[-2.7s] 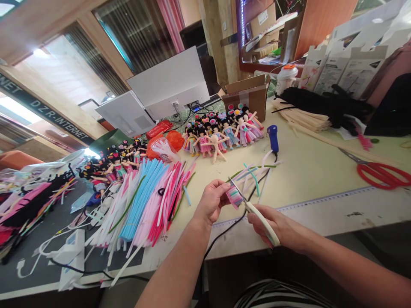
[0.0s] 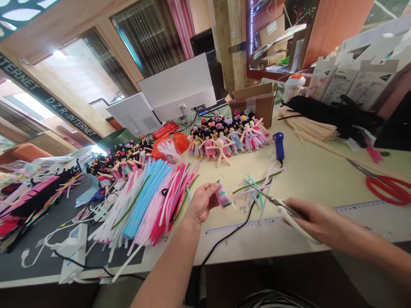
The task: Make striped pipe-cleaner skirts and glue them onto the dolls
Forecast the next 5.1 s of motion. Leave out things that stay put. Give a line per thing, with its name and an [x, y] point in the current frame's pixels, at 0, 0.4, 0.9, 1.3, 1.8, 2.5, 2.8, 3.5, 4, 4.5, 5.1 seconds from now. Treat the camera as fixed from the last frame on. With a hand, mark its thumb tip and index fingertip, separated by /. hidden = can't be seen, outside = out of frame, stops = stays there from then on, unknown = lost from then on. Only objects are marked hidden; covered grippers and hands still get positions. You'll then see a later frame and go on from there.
white-handled scissors: [284, 208] [333, 187] stops
striped pipe-cleaner skirt piece: [223, 196] [224, 195] [234, 178] [241, 182] [251, 159] [251, 160] [257, 153] [253, 166] [251, 167] [252, 164] [256, 157]
bunch of pipe-cleaner offcuts: [257, 189] [257, 189] [257, 189] [257, 189] [260, 184] [255, 178] [228, 168] [249, 175] [187, 174] [186, 179] [188, 187]
left hand: [221, 183]/[216, 190] [224, 183]/[219, 188] [238, 177]/[233, 181] [241, 175]/[240, 180] [265, 190]/[245, 183] [241, 192]/[241, 190] [223, 185]/[221, 183] [258, 182]/[251, 176] [190, 189]/[186, 184] [186, 199]/[192, 191] [239, 184]/[240, 185]
right hand: [271, 221]/[285, 223] [329, 190]/[330, 192] [234, 191]/[236, 188] [238, 172]/[240, 174] [254, 151]/[258, 154] [254, 152]/[258, 154] [260, 146]/[263, 149] [253, 161]/[256, 161] [251, 160]/[253, 160] [252, 157]/[257, 157] [255, 152]/[261, 152]

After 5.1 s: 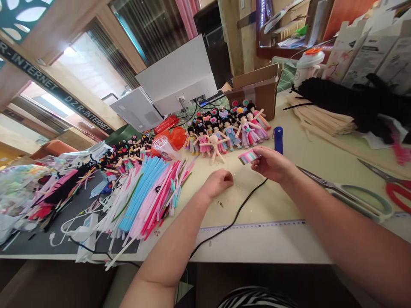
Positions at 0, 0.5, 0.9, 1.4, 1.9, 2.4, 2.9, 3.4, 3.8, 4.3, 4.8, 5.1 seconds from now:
white-handled scissors: [339, 192] [339, 192] [339, 192] [339, 192] [339, 192] [339, 192] [339, 192] [335, 190] [285, 180] [236, 169] [236, 178] [235, 178]
striped pipe-cleaner skirt piece: [249, 157] [239, 164] [236, 166] [238, 162] [234, 159] [230, 167] [225, 166] [221, 164] [209, 164] [204, 164] [206, 164] [209, 165]
left hand: [231, 184]/[232, 184] [223, 103]/[222, 101] [242, 71]/[241, 76] [233, 84]/[232, 90] [235, 163]/[232, 167] [228, 167]/[228, 170] [227, 166]/[224, 168] [225, 165]/[223, 161] [214, 162]/[215, 162] [212, 165]/[211, 165] [214, 166]/[212, 167] [217, 166]/[214, 168]
right hand: [248, 151]/[255, 151] [239, 155]/[245, 160] [238, 154]/[242, 162] [239, 151]/[245, 159] [237, 156]/[241, 159] [230, 168]/[231, 168] [231, 165]/[231, 164] [346, 197]/[361, 200] unknown

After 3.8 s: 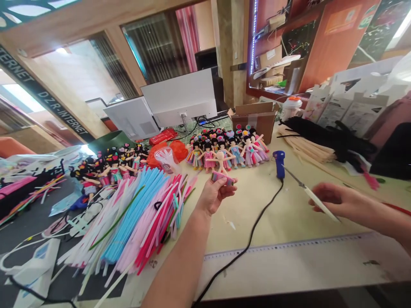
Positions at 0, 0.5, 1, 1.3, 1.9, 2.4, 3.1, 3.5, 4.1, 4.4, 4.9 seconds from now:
white-handled scissors: [293, 198] [248, 186] [245, 196] stops
striped pipe-cleaner skirt piece: [223, 179] [216, 179] [219, 180] [222, 180] [223, 179] [222, 180] [220, 180] [222, 182] [225, 183] [228, 184] [228, 186]

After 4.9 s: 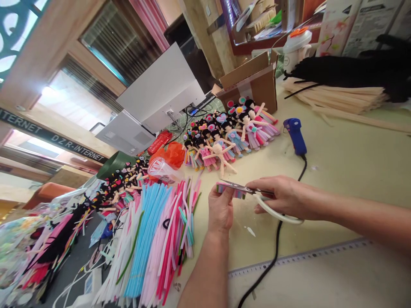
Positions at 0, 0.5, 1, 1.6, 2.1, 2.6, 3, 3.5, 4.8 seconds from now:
right hand: [254, 208]/[247, 201] [253, 205]/[245, 196] [254, 208]/[245, 194] [255, 211]/[246, 197] [254, 208]/[246, 200] [254, 206]/[248, 201] [255, 202]/[248, 196] [258, 206]/[248, 193] [256, 207]/[248, 200]

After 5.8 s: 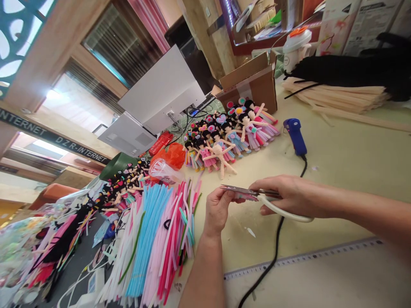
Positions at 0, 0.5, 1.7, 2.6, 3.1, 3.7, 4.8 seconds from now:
white-handled scissors: [261, 197] [260, 198] [260, 194] [262, 183] [250, 198] [276, 268] [307, 273]
striped pipe-cleaner skirt piece: [243, 195] [243, 197] [243, 194] [238, 199] [235, 209] [256, 226] [211, 198]
left hand: [234, 189]/[238, 195] [233, 189]/[238, 197] [232, 188]/[236, 195] [234, 189]/[234, 190] [241, 194]/[243, 195] [274, 227]/[276, 237] [211, 188]/[216, 187]
right hand: [259, 210]/[250, 200] [256, 209]/[250, 202] [258, 201]/[249, 193] [264, 187]/[252, 179] [253, 202]/[244, 188] [249, 220]/[257, 215] [238, 173]/[236, 174]

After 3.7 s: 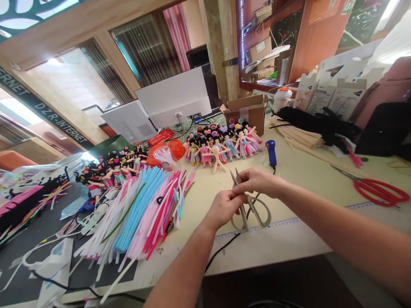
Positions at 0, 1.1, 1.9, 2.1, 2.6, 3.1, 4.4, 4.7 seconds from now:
white-handled scissors: [247, 203] [257, 200] stops
striped pipe-cleaner skirt piece: [236, 196] [205, 183] [199, 180] stops
left hand: [248, 195]/[248, 204] [207, 173]/[210, 176] [201, 171]/[204, 174] stops
right hand: [233, 190]/[238, 190] [228, 169]/[226, 171] [233, 180]/[230, 182] [241, 178]/[239, 179] [242, 165]/[242, 168] [240, 170]/[239, 174] [239, 165]/[240, 160] [254, 153]/[251, 154]

